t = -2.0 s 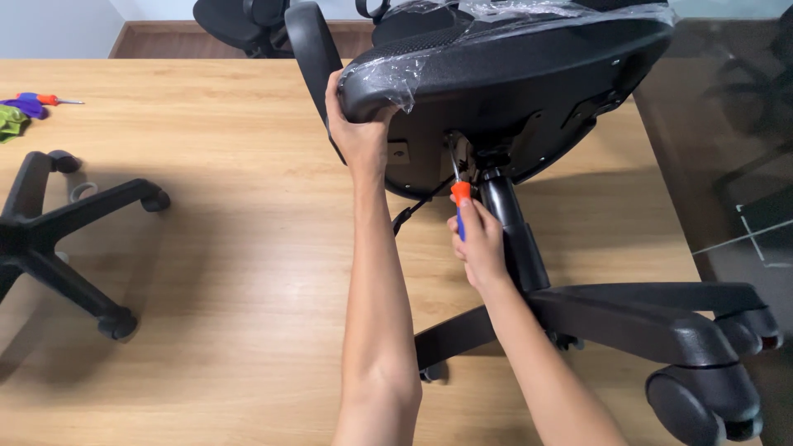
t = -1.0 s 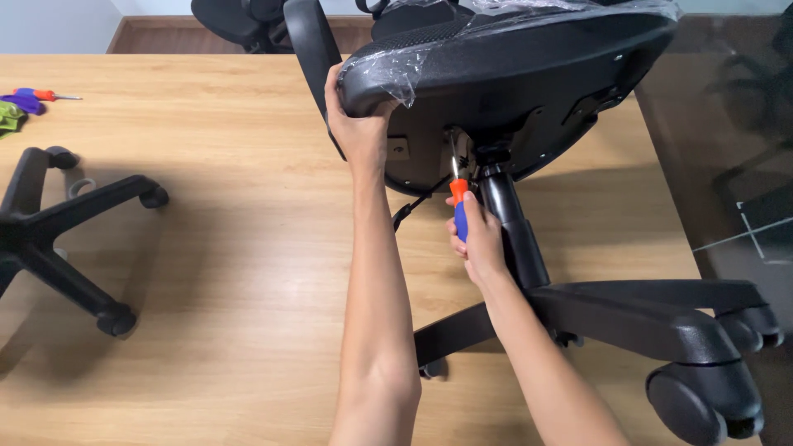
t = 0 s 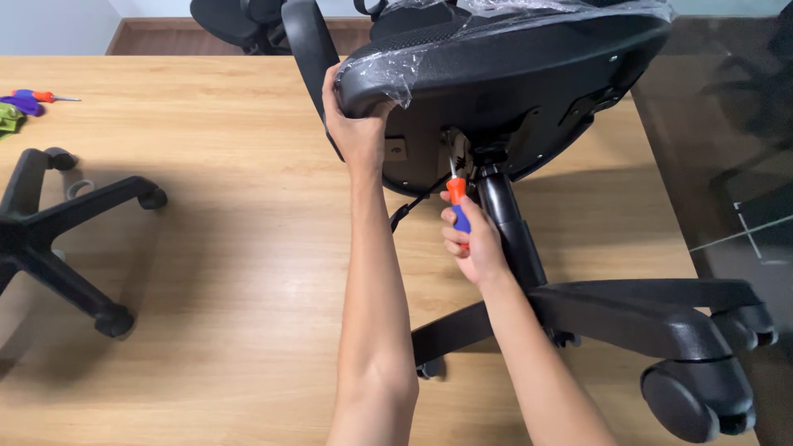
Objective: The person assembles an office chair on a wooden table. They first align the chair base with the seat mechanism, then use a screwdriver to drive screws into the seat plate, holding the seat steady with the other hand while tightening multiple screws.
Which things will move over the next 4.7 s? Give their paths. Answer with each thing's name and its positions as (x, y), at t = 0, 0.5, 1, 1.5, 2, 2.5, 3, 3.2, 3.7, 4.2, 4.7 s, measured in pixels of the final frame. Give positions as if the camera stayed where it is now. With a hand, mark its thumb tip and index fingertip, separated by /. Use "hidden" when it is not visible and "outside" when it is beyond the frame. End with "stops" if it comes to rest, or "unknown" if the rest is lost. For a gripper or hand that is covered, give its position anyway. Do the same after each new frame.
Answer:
right hand: (464, 199)/(444, 197) (466, 198)/(450, 195) (453, 196)/(448, 195) (466, 189)/(451, 193) (452, 187)/(451, 201) (464, 190)/(451, 193) (461, 184)/(452, 204) (454, 188)/(463, 202) (470, 190)/(456, 196) (454, 201)/(468, 194) (480, 190)/(452, 183)

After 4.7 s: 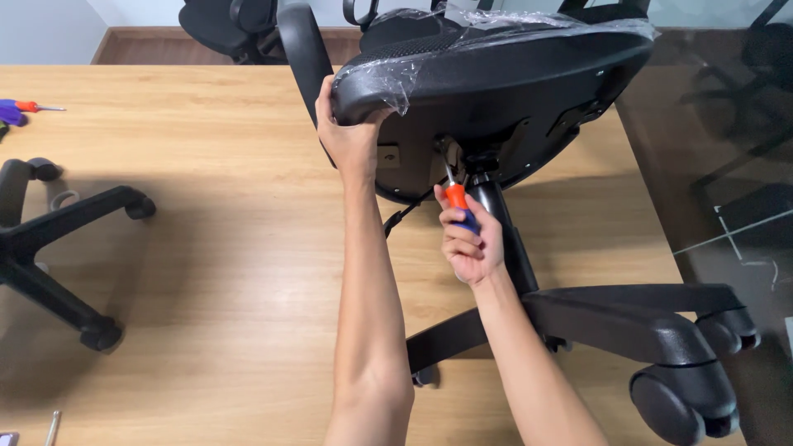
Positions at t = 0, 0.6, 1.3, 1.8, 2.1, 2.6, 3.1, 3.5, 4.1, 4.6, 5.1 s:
left hand: (395, 103)/(334, 74) (397, 105)/(339, 69) (448, 156)/(458, 178) (451, 150)/(456, 175) (454, 149)/(458, 173) (452, 149)/(447, 177) (456, 152)/(455, 175) (461, 158)/(461, 176) (463, 149)/(459, 171) (466, 156)/(464, 174) (458, 141)/(466, 169)
right hand: (468, 196)/(441, 189) (461, 192)/(442, 201) (461, 187)/(455, 208) (464, 197)/(457, 213) (472, 198)/(459, 215) (461, 202)/(464, 212) (467, 202)/(455, 208) (453, 212)/(466, 210) (467, 203)/(456, 212) (456, 211)/(475, 207) (476, 199)/(465, 226)

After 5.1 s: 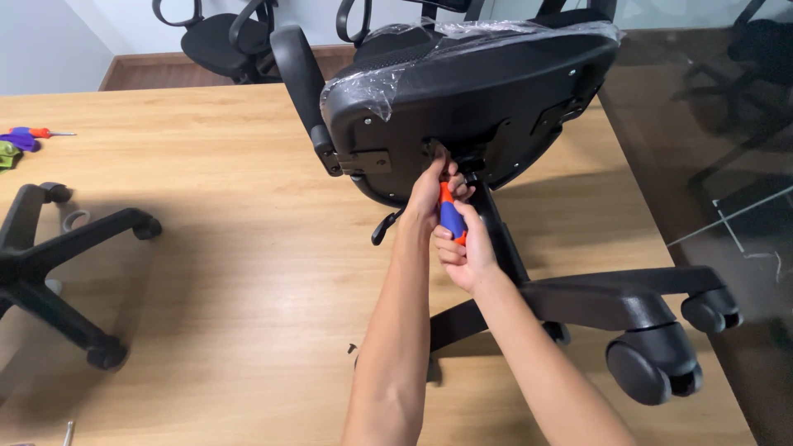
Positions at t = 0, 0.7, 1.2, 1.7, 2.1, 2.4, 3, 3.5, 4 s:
left hand: (441, 148)/(449, 173) (434, 155)/(440, 165) (430, 155)/(435, 161) (433, 152)/(440, 162) (429, 149)/(443, 155) (428, 149)/(443, 156) (427, 149)/(439, 157) (424, 148)/(439, 153) (428, 151)/(432, 161)
right hand: (459, 200)/(450, 226) (441, 209)/(454, 220) (463, 208)/(445, 216) (455, 209)/(446, 223) (439, 216)/(452, 204) (456, 214)/(445, 225) (441, 219)/(454, 215) (454, 218)/(443, 229) (451, 214)/(446, 229)

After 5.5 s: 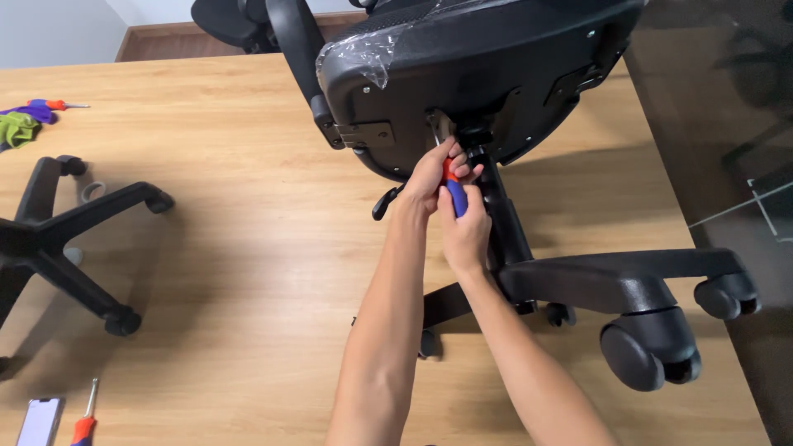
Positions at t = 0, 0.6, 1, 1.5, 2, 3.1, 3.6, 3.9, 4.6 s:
left hand: (452, 138)/(453, 157) (366, 92)/(303, 63) (373, 85)/(318, 58) (378, 83)/(324, 53) (387, 82)/(333, 52) stops
right hand: (443, 190)/(450, 192) (444, 191)/(452, 199) (442, 191)/(447, 198) (446, 182)/(428, 186) (444, 185)/(432, 190) (447, 182)/(438, 179) (448, 168)/(436, 183) (448, 176)/(441, 185) (453, 159)/(438, 182)

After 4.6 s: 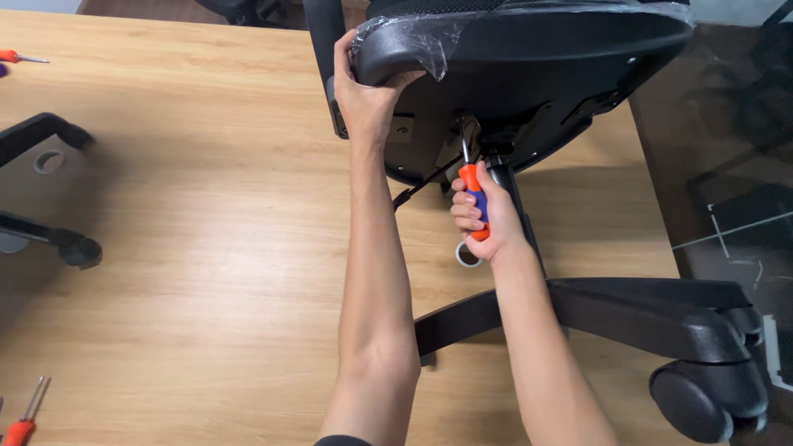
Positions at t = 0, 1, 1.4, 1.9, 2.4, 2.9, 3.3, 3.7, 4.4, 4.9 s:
orange and blue screwdriver: (471, 186) (474, 179) (474, 177) (467, 189) (476, 183) (466, 195) (482, 182) (487, 182) stops
left hand: (425, 69)/(366, 28) (425, 72)/(367, 31) (424, 74)/(365, 37) (425, 71)/(369, 33) (422, 74)/(367, 35) (425, 72)/(366, 33) (410, 133)/(409, 147) (452, 126)/(455, 132) (456, 127)/(464, 128) (454, 121)/(465, 127)
right hand: (481, 162)/(463, 184) (487, 171)/(467, 168) (462, 179)/(473, 179) (478, 189)/(458, 190) (464, 197)/(465, 196) (484, 208)/(461, 204) (483, 200)/(488, 188) (479, 206)/(490, 188) (485, 204)/(483, 200) (470, 209)/(499, 190)

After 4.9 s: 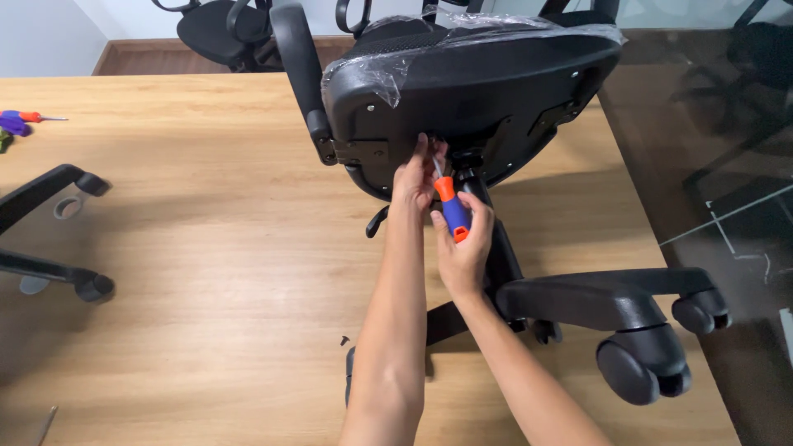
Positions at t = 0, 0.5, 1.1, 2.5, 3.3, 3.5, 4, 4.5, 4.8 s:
orange and blue screwdriver: (446, 193) (456, 190) (450, 192) (460, 190) (450, 196) (450, 193) (450, 194) (445, 195) (400, 196)
left hand: (423, 136)/(435, 142) (421, 138)/(435, 142) (425, 139)/(430, 146) (424, 136)/(432, 151) (425, 136)/(438, 141) (422, 139)/(439, 141) (425, 138)/(432, 142) (410, 136)/(423, 137) (336, 153)/(355, 154)
right hand: (435, 214)/(459, 195) (458, 212)/(469, 200) (448, 219)/(470, 194) (463, 213)/(475, 200) (453, 212)/(467, 205) (448, 213)/(467, 203) (448, 221)/(458, 206) (448, 223)/(457, 208) (414, 217)/(423, 195)

